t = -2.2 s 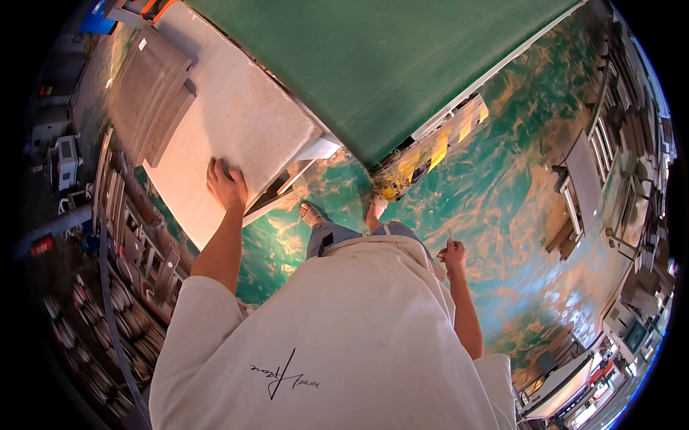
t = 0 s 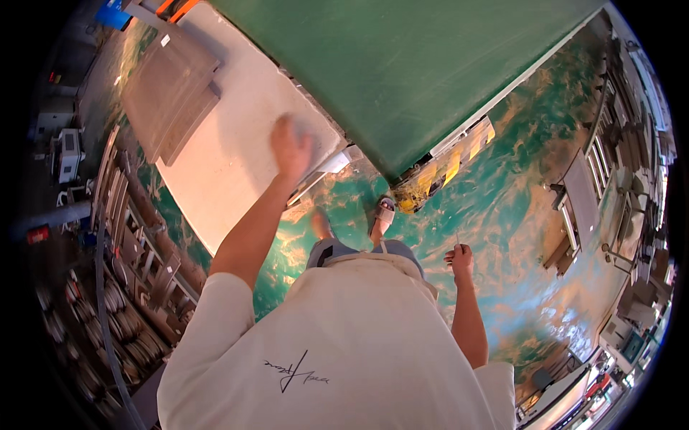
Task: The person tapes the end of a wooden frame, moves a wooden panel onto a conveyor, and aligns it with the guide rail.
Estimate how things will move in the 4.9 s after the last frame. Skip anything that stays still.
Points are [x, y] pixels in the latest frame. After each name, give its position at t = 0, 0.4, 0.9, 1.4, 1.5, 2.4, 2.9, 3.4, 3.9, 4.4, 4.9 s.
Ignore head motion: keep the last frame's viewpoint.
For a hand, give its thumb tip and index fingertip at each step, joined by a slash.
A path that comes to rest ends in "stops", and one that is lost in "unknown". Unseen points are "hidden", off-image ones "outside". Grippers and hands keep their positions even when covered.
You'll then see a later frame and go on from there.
thin white cigarette-like stick: [458, 241] [422, 307] [428, 277] [424, 299] [423, 300] [429, 287] [456, 231] [472, 233] hidden hidden hidden
left hand: [307, 133]/[293, 117] [356, 113]/[357, 89] [349, 108]/[349, 85] [349, 108]/[344, 84] [349, 107]/[345, 83] [351, 103]/[344, 81] [407, 194]/[384, 182] [413, 184]/[406, 187] [418, 187]/[401, 179] stops
right hand: [458, 246]/[454, 247] [420, 308]/[418, 310] [426, 284]/[422, 284] [423, 302]/[419, 304] [423, 303]/[420, 303] [430, 292]/[427, 293] [454, 233]/[451, 235] [472, 234]/[468, 236] [460, 161]/[461, 168] [451, 158]/[456, 169] [458, 180]/[446, 183]

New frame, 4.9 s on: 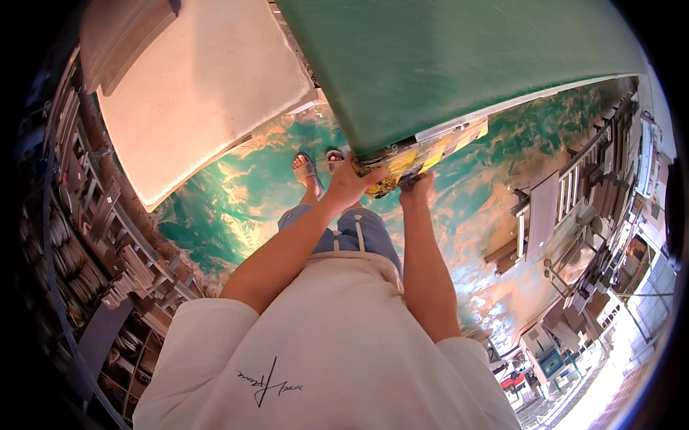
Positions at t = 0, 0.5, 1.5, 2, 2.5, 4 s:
thin white cigarette-like stick: hidden [446, 159] hidden hidden hidden [160, 146]
left hand: [388, 173]/[367, 151] [369, 163]/[354, 150] [326, 183]/[326, 176] [313, 192]/[310, 185] [317, 188]/[318, 183] [163, 273]/[167, 270]
right hand: [432, 166]/[418, 162] [457, 152]/[450, 147] [478, 115]/[467, 104] [480, 129]/[470, 120] [481, 127]/[471, 118] [163, 138]/[171, 139]

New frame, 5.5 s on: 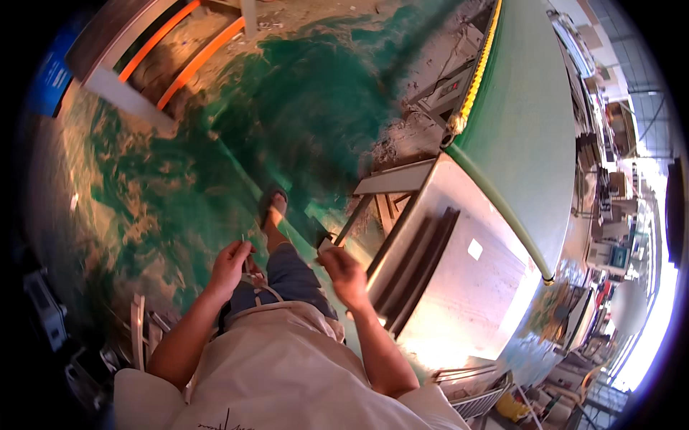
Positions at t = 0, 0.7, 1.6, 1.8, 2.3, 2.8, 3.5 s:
thin white cigarette-like stick: [243, 239] [326, 132] [346, 145] [341, 149] [335, 144] stops
left hand: [247, 240]/[255, 251] [327, 133]/[321, 136] [344, 143]/[342, 140] [340, 147]/[339, 145] stops
right hand: [327, 256]/[324, 255] [425, 186]/[451, 184] [431, 188]/[450, 181] [429, 195]/[450, 185] [432, 195]/[451, 183] [435, 201]/[451, 189] [435, 200]/[452, 192]

